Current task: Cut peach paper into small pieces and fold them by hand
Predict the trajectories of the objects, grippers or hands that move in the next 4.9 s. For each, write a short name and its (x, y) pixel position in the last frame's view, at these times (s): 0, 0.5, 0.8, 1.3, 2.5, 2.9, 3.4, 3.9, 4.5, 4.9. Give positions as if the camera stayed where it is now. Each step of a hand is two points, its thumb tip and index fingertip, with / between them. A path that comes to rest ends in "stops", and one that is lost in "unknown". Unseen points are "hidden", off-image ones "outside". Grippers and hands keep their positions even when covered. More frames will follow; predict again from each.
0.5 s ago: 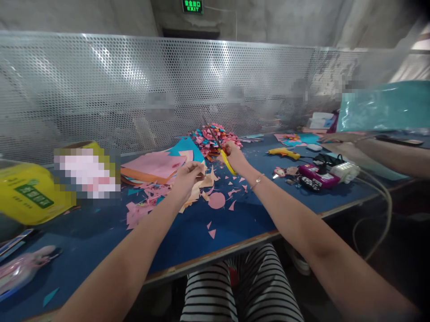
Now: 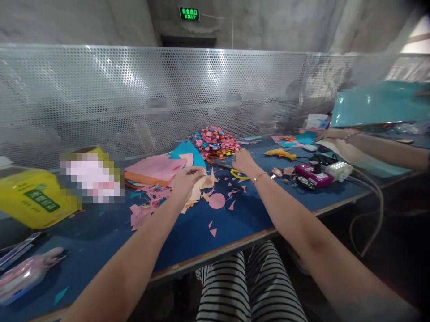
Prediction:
right hand: (232, 163)/(231, 162) (207, 171)/(206, 171) (208, 169)/(206, 169) (208, 167)/(207, 169) stops

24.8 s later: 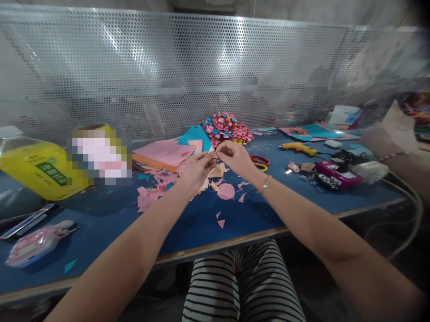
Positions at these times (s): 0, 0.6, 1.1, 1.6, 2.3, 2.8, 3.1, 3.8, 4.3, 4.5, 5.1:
right hand: (218, 155)/(218, 155) (219, 153)/(218, 154) (219, 154)/(220, 154) (220, 154)/(220, 154) (222, 154)/(217, 156) (224, 158)/(215, 158) (226, 157)/(217, 159) (218, 153)/(226, 161) (219, 152)/(226, 160) (219, 152)/(227, 160) (218, 151)/(222, 155)

